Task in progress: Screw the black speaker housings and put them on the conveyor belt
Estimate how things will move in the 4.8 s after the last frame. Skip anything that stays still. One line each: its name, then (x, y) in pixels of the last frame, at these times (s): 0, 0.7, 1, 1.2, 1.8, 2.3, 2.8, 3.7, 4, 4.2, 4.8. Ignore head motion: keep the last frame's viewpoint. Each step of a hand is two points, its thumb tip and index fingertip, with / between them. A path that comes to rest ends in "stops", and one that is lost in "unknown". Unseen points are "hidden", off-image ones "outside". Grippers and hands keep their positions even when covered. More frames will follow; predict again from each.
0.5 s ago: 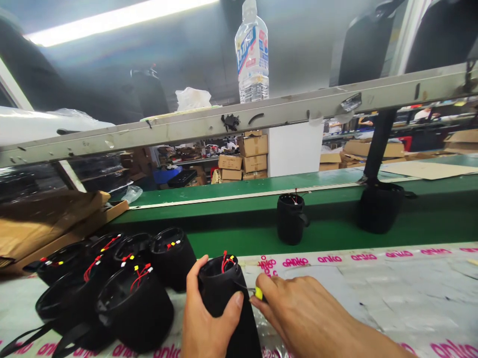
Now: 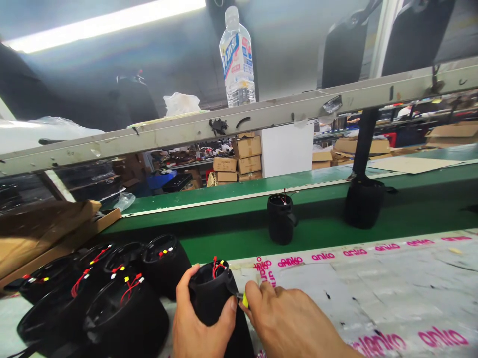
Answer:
black cylindrical speaker housing: (220, 306) (224, 308) (224, 310) (224, 311) (220, 310) (226, 311) (228, 314) (224, 312) (226, 315) (227, 318) (228, 322)
yellow and black utility knife: (245, 300) (251, 297) (250, 298) (250, 300) (249, 302) (257, 290) (251, 296) (246, 301) (255, 286) (252, 296) (255, 300)
left hand: (229, 290)/(198, 266) (228, 289)/(206, 265) (229, 291)/(207, 266) (229, 292)/(207, 266) (232, 294)/(203, 267) (223, 289)/(207, 264) (227, 292)/(208, 263) (232, 292)/(205, 268) (224, 294)/(210, 265) (227, 296)/(212, 265) (231, 303)/(218, 267)
right hand: (259, 308)/(254, 310) (250, 304)/(257, 307) (251, 304)/(257, 308) (254, 304)/(256, 307) (268, 316)/(260, 315) (254, 294)/(258, 299) (254, 301)/(256, 302) (270, 312)/(258, 309) (256, 294)/(259, 296) (259, 298)/(258, 298) (272, 300)/(261, 303)

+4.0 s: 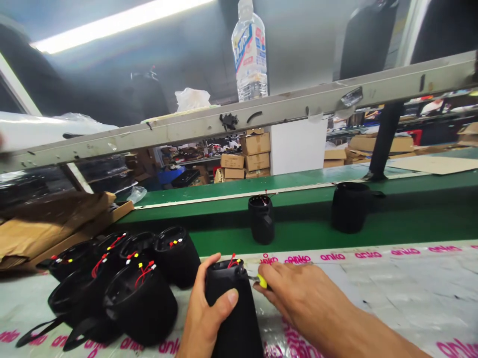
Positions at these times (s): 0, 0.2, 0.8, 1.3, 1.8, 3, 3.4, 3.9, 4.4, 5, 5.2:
black cylindrical speaker housing: (232, 307) (234, 310) (234, 314) (236, 316) (236, 317) (205, 264) stops
black cylindrical speaker housing: (261, 219) (261, 219) (261, 219) (261, 219) (261, 219) (244, 232) (254, 317) (245, 315) (255, 301) (277, 306) (277, 304)
yellow and black utility knife: (262, 281) (259, 290) (262, 295) (273, 302) (262, 294) (256, 213) (288, 261) (295, 274) (297, 295) (294, 315) (292, 315)
left hand: (231, 287)/(218, 258) (234, 289)/(220, 258) (238, 295)/(225, 261) (234, 303)/(233, 263) (218, 303)/(213, 257) (243, 303)/(246, 300) (242, 308)/(262, 270) (253, 307)/(244, 266) (264, 320)/(246, 270) (271, 317)/(252, 279) (272, 317)/(252, 279)
right hand: (263, 289)/(266, 291) (266, 294)/(265, 293) (278, 297)/(267, 298) (261, 306)/(260, 297) (244, 328)/(238, 300) (248, 222)/(255, 223) (267, 279)/(275, 276) (281, 280)/(279, 277) (300, 305)/(292, 300) (299, 327)/(302, 330) (296, 326)/(299, 329)

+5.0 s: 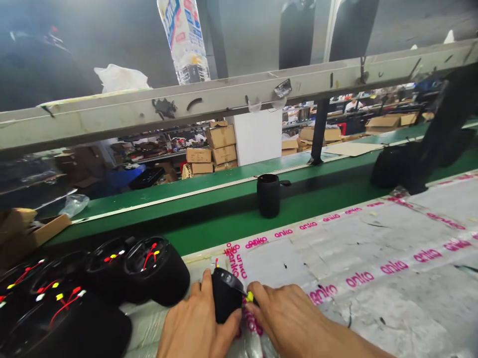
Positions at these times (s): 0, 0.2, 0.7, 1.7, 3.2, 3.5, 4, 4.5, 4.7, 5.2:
black cylindrical speaker housing: (226, 296) (226, 296) (227, 299) (224, 301) (225, 301) (224, 300) (220, 310) (236, 313) (233, 307) (231, 307)
yellow and black utility knife: (249, 296) (248, 296) (248, 297) (243, 288) (242, 293) (241, 288) (247, 297) (270, 313) (300, 295) (251, 295)
left hand: (227, 306)/(212, 274) (228, 306)/(212, 274) (228, 308)/(209, 273) (224, 313)/(214, 271) (226, 316)/(210, 272) (224, 314)/(212, 269) (223, 315)/(213, 269) (232, 325)/(220, 270) (232, 319)/(218, 267) (231, 319)/(219, 270)
right hand: (253, 305)/(255, 307) (252, 305)/(253, 307) (255, 304)/(253, 307) (262, 306)/(257, 308) (249, 300)/(248, 300) (246, 300)/(249, 298) (249, 308)/(253, 306) (275, 316)/(279, 319) (284, 302)/(285, 300) (253, 304)/(256, 306)

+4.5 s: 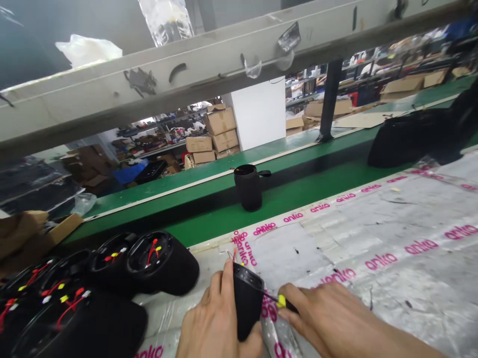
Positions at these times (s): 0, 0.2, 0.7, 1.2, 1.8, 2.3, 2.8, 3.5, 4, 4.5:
black cylindrical speaker housing: (247, 299) (243, 293) (242, 294) (242, 293) (242, 292) (231, 292) (231, 296) (236, 290) stops
yellow and black utility knife: (282, 301) (317, 286) (261, 283) (261, 286) (259, 285) hidden hidden (258, 285) stops
left hand: (243, 315)/(227, 259) (243, 309)/(225, 257) (241, 310)/(226, 260) (242, 310)/(225, 260) (246, 312)/(228, 257) (256, 351)/(227, 278) (237, 325)/(220, 269) (236, 310)/(222, 263) (232, 309)/(226, 264) (232, 309)/(223, 262)
right hand: (288, 305)/(293, 308) (300, 295)/(300, 291) (264, 293)/(268, 294) (262, 295)/(266, 295) (268, 290)/(266, 295) unknown

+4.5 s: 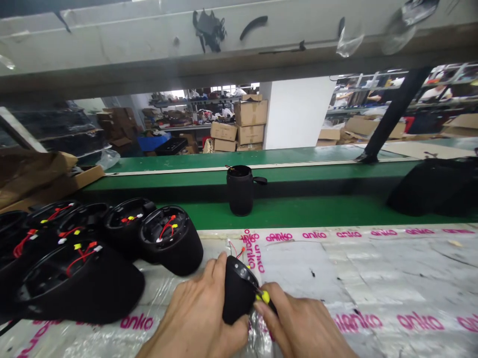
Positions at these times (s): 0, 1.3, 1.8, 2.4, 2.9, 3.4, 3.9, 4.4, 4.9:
yellow and black utility knife: (265, 297) (258, 297) (277, 301) (288, 293) (265, 294) (264, 293) (261, 292) (255, 287) (252, 284)
left hand: (234, 310)/(231, 257) (230, 316)/(225, 258) (234, 321)/(226, 253) (236, 316)/(227, 257) (237, 312)/(227, 255) (237, 312)/(229, 256) (237, 310)/(224, 254) (235, 306)/(223, 254) (231, 299)/(223, 249)
right hand: (263, 301)/(267, 307) (262, 307)/(262, 311) (276, 309)/(269, 308) (286, 295)/(284, 300) (263, 302)/(268, 304) (262, 300)/(269, 304) (263, 295)/(268, 301) (267, 301)/(265, 311) (252, 292)/(258, 289)

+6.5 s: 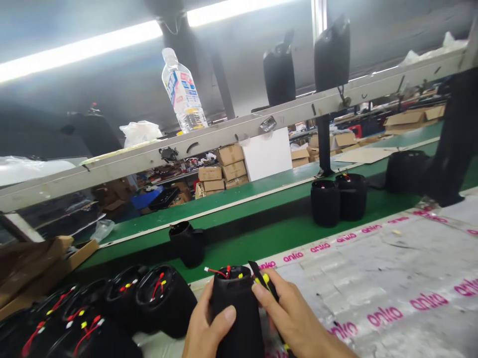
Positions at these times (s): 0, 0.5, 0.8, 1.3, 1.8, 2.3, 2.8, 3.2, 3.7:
black cylindrical speaker housing: (236, 311) (231, 320) (231, 317) (229, 319) (226, 320) (219, 322) (227, 325) (224, 324) (220, 325)
yellow and black utility knife: (264, 284) (261, 293) (265, 285) (253, 309) (252, 312) (248, 316) (251, 313) (246, 311) (243, 314)
left hand: (232, 301)/(228, 275) (225, 317)/(202, 290) (227, 303)/(213, 272) (228, 305)/(212, 277) (229, 303)/(206, 280) (229, 306)/(198, 284) (222, 304)/(207, 284) (217, 302)/(206, 284) (220, 307)/(201, 284)
right hand: (256, 285)/(253, 291) (250, 296)/(242, 282) (255, 290)/(249, 290) (254, 319)/(253, 317) (250, 317)/(254, 319) (257, 328)/(257, 326) (247, 316)/(247, 312) (244, 322)/(245, 318) (242, 324)/(243, 322)

